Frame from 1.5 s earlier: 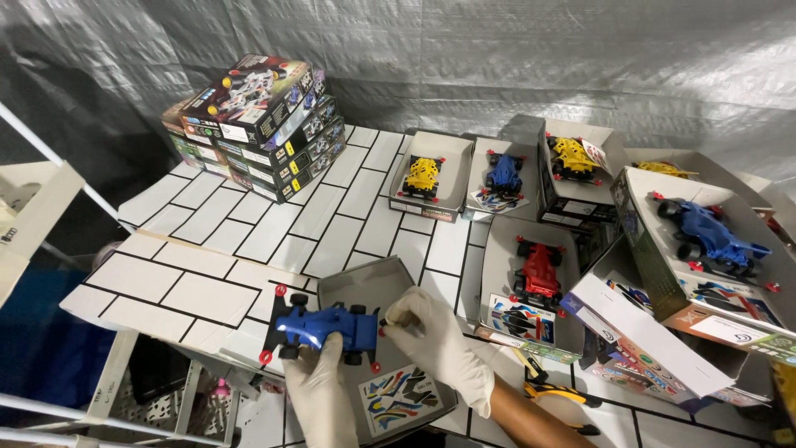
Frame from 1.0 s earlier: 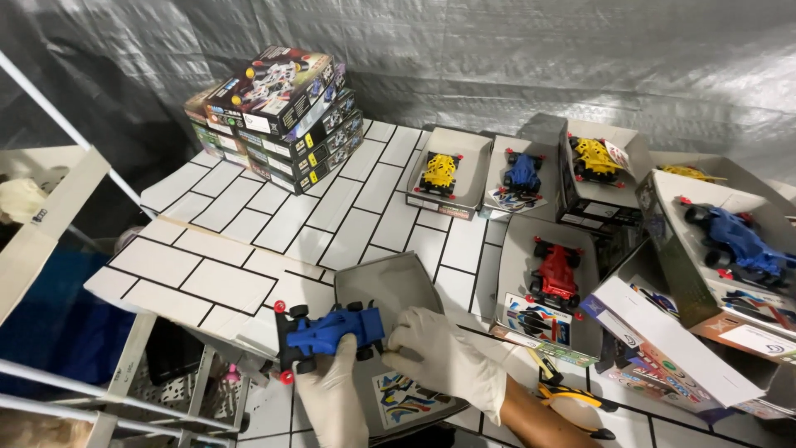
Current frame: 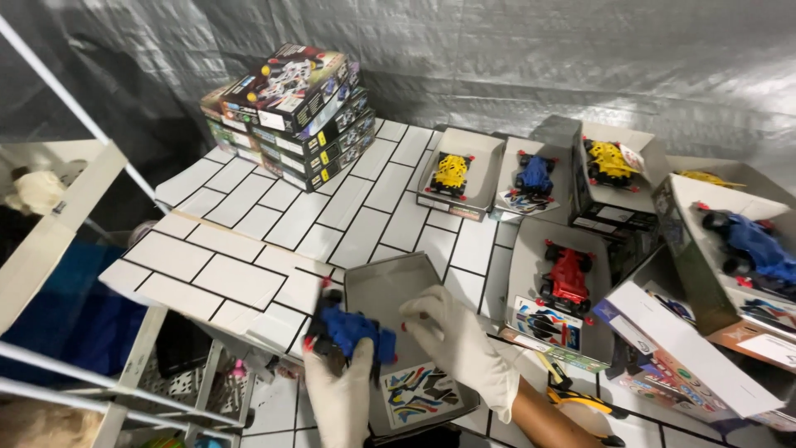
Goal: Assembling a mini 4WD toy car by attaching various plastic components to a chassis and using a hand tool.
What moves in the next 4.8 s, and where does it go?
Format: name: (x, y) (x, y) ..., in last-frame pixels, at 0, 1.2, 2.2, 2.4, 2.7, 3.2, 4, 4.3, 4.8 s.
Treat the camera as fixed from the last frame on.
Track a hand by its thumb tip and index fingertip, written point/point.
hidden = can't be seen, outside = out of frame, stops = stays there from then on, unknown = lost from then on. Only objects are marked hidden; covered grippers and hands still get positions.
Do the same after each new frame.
blue car body shell: (352, 331) (398, 344) (406, 349) (411, 352) (394, 341) (346, 341) (361, 343) stops
black car chassis: (338, 336) (387, 344) (397, 348) (404, 354) (384, 343) (339, 353) stops
left hand: (367, 342)/(345, 327) (403, 364)/(387, 359) (415, 364)/(399, 357) (421, 365)/(407, 362) (404, 358)/(389, 352) (349, 348)/(333, 337) (379, 352)/(341, 325) (377, 352)/(350, 330) (376, 351)/(348, 337)
right hand: (410, 324)/(402, 314) (421, 312)/(417, 303) (425, 313)/(419, 295) (421, 313)/(423, 304) (431, 309)/(429, 302) (418, 327)/(414, 325) (393, 365)/(385, 337) (397, 366)/(389, 343) (397, 360)/(386, 340)

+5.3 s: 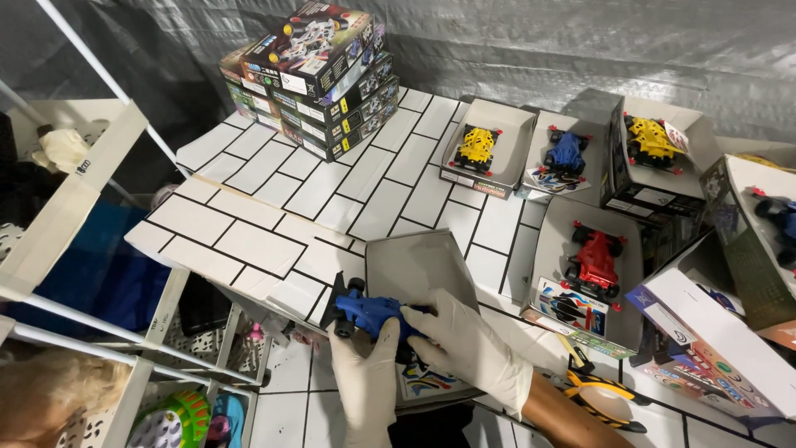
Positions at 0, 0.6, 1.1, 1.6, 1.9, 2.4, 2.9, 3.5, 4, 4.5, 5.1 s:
blue car body shell: (372, 312) (378, 313) (375, 315) (376, 314) (372, 314) (394, 300) (429, 310) (433, 283) stops
black car chassis: (351, 316) (356, 315) (356, 314) (350, 319) (338, 323) (371, 316) (346, 319) (380, 323) (380, 320) (357, 321) (357, 317)
black toy wheel: hidden hidden hidden hidden hidden hidden (393, 330) hidden hidden (402, 334) (414, 325)
left hand: (391, 322)/(364, 306) (393, 324)/(357, 296) (391, 325)/(353, 300) (394, 327)/(360, 307) (390, 326)/(363, 304) (409, 331)/(386, 311) (359, 328)/(351, 303) (378, 346)/(378, 318) (378, 340)/(373, 312) (352, 337)/(343, 314) (391, 336)/(381, 307)
right hand: (413, 336)/(400, 309) (410, 337)/(403, 308) (412, 339)/(404, 314) (418, 335)/(407, 312) (417, 328)/(411, 304) (393, 313)/(390, 272) (431, 288)/(432, 278) (385, 329)/(387, 318) (389, 328)/(390, 310) (415, 317)/(413, 285) (398, 343)/(403, 334)

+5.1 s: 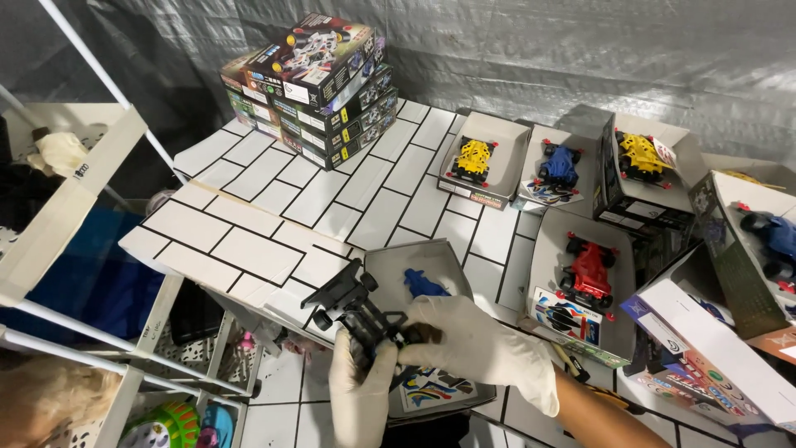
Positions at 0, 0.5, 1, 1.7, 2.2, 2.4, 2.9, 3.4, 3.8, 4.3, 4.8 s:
black car chassis: (363, 324) (371, 322) (384, 323) (386, 318) (440, 294) (457, 313) (458, 342) stops
black toy wheel: (414, 333) (417, 334) (418, 334) hidden hidden hidden (425, 308) (411, 307) (368, 306) hidden hidden
left hand: (391, 344)/(381, 315) (394, 345)/(384, 322) (397, 348)/(386, 338) (398, 342)/(382, 332) (422, 327)/(400, 303) (428, 324)/(401, 302) (438, 313)/(433, 303) (429, 310)/(421, 307) (385, 313)/(387, 309) (423, 323)/(431, 318) (405, 313)/(407, 316)
right hand: (399, 351)/(404, 342) (421, 329)/(420, 336) (422, 342)/(421, 341) (454, 297)/(472, 302) (485, 261)/(465, 259) (489, 260)/(461, 262) (440, 290)/(428, 284) (428, 314)/(429, 311) (456, 330)/(463, 340) (418, 339)/(417, 321) (426, 312)/(417, 303)

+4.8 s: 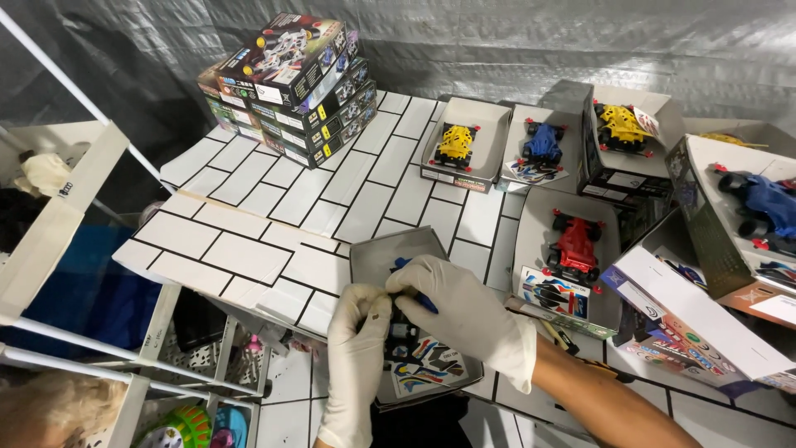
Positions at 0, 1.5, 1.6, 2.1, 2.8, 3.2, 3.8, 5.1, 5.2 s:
black car chassis: (400, 326) (400, 326) (400, 326) (400, 326) (400, 326) (400, 326) (386, 297) (351, 293) (355, 292)
black toy wheel: hidden (382, 333) (388, 333) (469, 370) stops
left hand: (384, 301)/(386, 303) (361, 314)/(391, 295) (361, 313)/(393, 289) (397, 327)/(391, 322) (409, 322)/(411, 313) (377, 331)/(384, 321) (383, 334)/(393, 320) (371, 299)/(365, 290) (370, 298)/(365, 290)
right hand: (403, 298)/(393, 290) (438, 320)/(417, 317) (410, 338)/(400, 321) (408, 315)/(395, 310) (422, 298)/(417, 297) (468, 316)/(428, 329) (407, 298)/(407, 303) (393, 303)/(397, 274) (396, 305)/(404, 289)

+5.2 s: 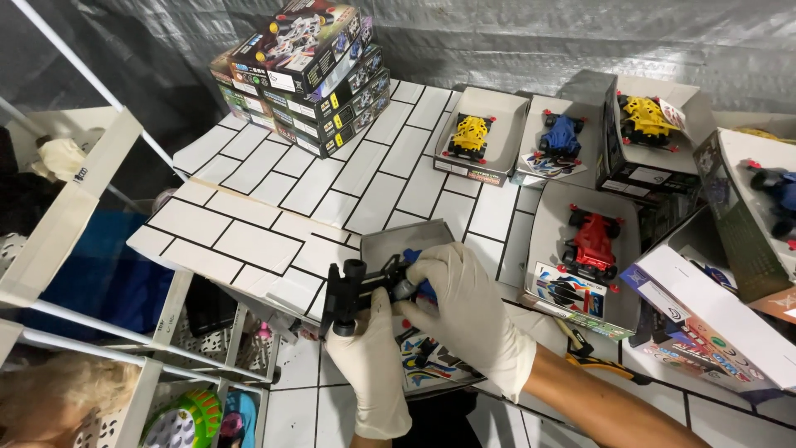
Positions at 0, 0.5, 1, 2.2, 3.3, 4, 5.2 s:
black car chassis: (368, 287) (396, 301) (402, 265) (424, 267) (424, 275) (408, 264) (419, 272)
left hand: (381, 292)/(376, 284) (383, 302)/(385, 295) (393, 286)/(389, 284) (407, 283)/(400, 293) (409, 284)/(399, 256) (399, 283)/(394, 264) (401, 288)/(393, 261)
right hand: (407, 300)/(416, 284) (458, 254)/(439, 253) (439, 264)/(428, 246) (418, 279)/(417, 259) (418, 268)/(411, 256) (424, 261)/(424, 258) (452, 241)/(450, 240)

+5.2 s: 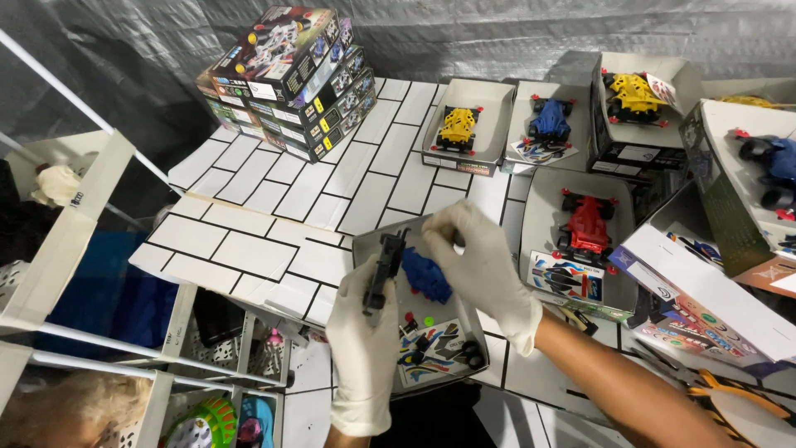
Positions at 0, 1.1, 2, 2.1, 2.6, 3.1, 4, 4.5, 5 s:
black car chassis: (386, 270) (383, 324) (383, 324) (383, 324) (397, 249) (383, 279) (376, 314) (398, 323) (398, 323)
left hand: (386, 287)/(376, 261) (394, 291)/(402, 284) (349, 322)/(340, 312) (346, 327)/(338, 320) (420, 364)/(412, 351) (371, 317)/(362, 320) (380, 291)/(380, 287) (345, 295)/(354, 274) (385, 294)/(387, 281)
right hand: (433, 236)/(430, 235) (401, 305)/(361, 258) (415, 290)/(398, 274) (413, 297)/(398, 277) (436, 233)/(428, 209) (418, 255)/(402, 233) (431, 241)/(420, 238) (416, 259)/(419, 265) (412, 276)/(394, 269)

